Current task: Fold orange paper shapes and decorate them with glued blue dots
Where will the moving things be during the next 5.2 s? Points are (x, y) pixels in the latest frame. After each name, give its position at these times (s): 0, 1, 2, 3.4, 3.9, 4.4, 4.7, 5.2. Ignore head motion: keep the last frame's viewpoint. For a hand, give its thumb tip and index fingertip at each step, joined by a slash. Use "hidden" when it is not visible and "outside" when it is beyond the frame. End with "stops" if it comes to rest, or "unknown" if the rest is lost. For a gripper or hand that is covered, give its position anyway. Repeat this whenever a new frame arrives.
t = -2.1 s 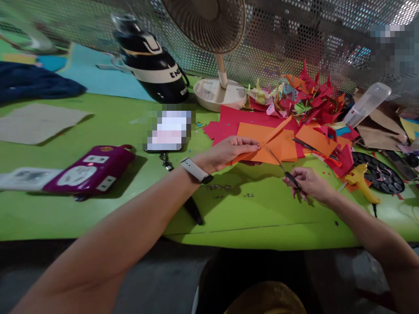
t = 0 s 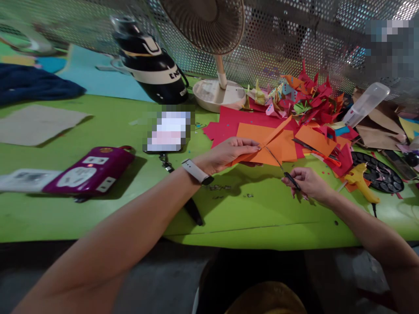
folded orange paper: (263, 147) (261, 145) (268, 167) (271, 175) (272, 175) stops
black-handled scissors: (285, 172) (301, 162) (306, 157) stops
left hand: (260, 151)/(264, 149) (257, 147)/(259, 146) (265, 166)/(264, 165) (268, 171)/(270, 170) (266, 173)/(268, 174) (275, 190)/(273, 179) (276, 207)/(275, 180) (273, 207)/(275, 179)
right hand: (279, 181)/(289, 185) (296, 172)/(303, 173) (291, 172)/(285, 163) (280, 171)/(281, 176) (280, 170)/(281, 174) (278, 169)/(278, 171) (279, 167)/(280, 170) (279, 190)/(278, 176)

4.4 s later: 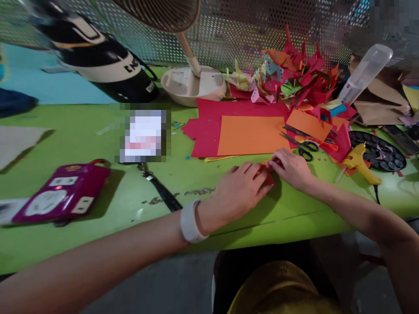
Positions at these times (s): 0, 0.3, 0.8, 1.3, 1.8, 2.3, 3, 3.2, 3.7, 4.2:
left hand: (269, 184)/(267, 173) (272, 201)/(270, 173) (269, 202)/(269, 172) (268, 202)/(269, 171) (267, 202)/(270, 171) (267, 202)/(270, 172) (267, 202)/(271, 172) (268, 201)/(270, 170) (269, 205)/(270, 170) (273, 205)/(270, 170)
right hand: (271, 161)/(272, 162) (272, 158)/(274, 161) (274, 183)/(273, 168) (271, 193)/(273, 169) (273, 190)/(272, 168) (273, 191)/(272, 169) (273, 190)/(271, 169) (273, 190)/(271, 168) (273, 191)/(271, 169) (284, 172)/(288, 170)

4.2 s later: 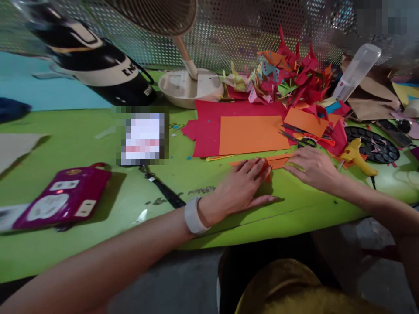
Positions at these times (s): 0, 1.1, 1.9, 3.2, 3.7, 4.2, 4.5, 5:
left hand: (275, 199)/(271, 167) (274, 198)/(271, 169) (279, 174)/(260, 181) (258, 163)/(259, 161) (264, 173)/(266, 169) unknown
right hand: (284, 168)/(288, 166) (277, 169)/(289, 172) (274, 169)/(286, 174) (274, 170)/(269, 171) (270, 165)/(271, 168) (270, 165)/(269, 164) stops

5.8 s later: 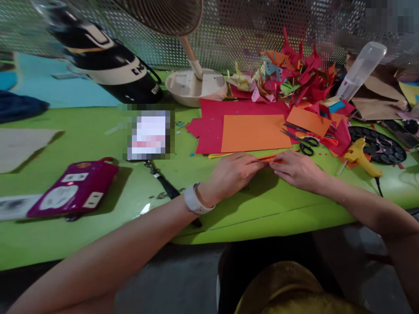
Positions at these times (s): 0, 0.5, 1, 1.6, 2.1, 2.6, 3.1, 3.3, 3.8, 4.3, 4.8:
left hand: (261, 168)/(265, 165) (263, 176)/(262, 170) (264, 178)/(265, 167) (264, 177)/(265, 169) (265, 180)/(264, 171) (266, 179)/(260, 174) (259, 164)/(248, 175) (273, 169)/(258, 180) (275, 169)/(258, 181) (270, 170)/(255, 184) (276, 166)/(253, 178)
right hand: (274, 171)/(269, 168) (275, 171)/(271, 169) (281, 164)/(275, 167) (279, 164)/(275, 167) (269, 165)/(281, 170) (271, 169)/(280, 169) (270, 168)/(280, 169) (270, 168)/(279, 168) (272, 167)/(280, 168) (270, 169)/(280, 169) (265, 166)/(281, 170)

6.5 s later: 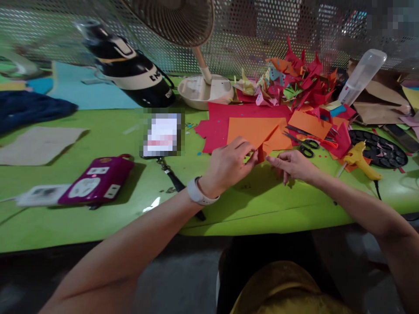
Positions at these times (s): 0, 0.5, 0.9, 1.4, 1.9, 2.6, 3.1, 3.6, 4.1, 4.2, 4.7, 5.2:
folded orange paper: (266, 147) (271, 155) (271, 155) (271, 155) (267, 152) (267, 155) (274, 166) (272, 167) stops
left hand: (257, 153)/(254, 154) (268, 158)/(267, 157) (271, 160)/(267, 160) (272, 166)/(264, 162) (269, 156)/(261, 160) (267, 157)/(263, 159) (270, 165)/(267, 166) (272, 168)/(270, 171) (275, 172)/(273, 172) (275, 172)/(273, 173) (274, 171)/(272, 173) (274, 168)/(268, 175)
right hand: (263, 160)/(275, 172) (266, 159)/(271, 162) (270, 152)/(278, 161) (269, 156)/(275, 160) (274, 153)/(273, 149) (273, 155)/(268, 156) (272, 155)/(271, 158) (269, 159)/(269, 162) (269, 157)/(272, 151) (270, 156)/(273, 147) stops

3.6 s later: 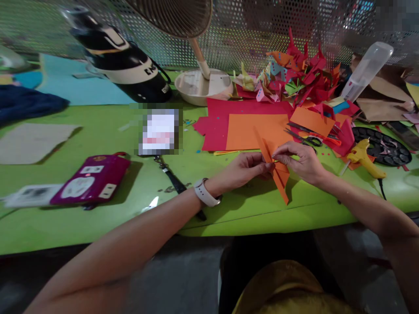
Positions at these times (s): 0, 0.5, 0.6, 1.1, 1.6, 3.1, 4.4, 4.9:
folded orange paper: (275, 165) (276, 165) (276, 165) (275, 164) (273, 165) (270, 168) (268, 158) (267, 156)
left hand: (275, 167)/(272, 169) (278, 170)/(276, 170) (278, 170)/(276, 171) (277, 169)/(275, 171) (277, 166)/(270, 173) (274, 165)/(272, 166) (266, 157)/(262, 163) (268, 158)/(261, 165)
right hand: (272, 157)/(272, 160) (272, 155)/(275, 149) (272, 154)/(276, 145) (272, 153)/(277, 143) (273, 151)/(276, 146) (269, 156)/(276, 162) (269, 161)/(277, 159) (272, 158)/(271, 158)

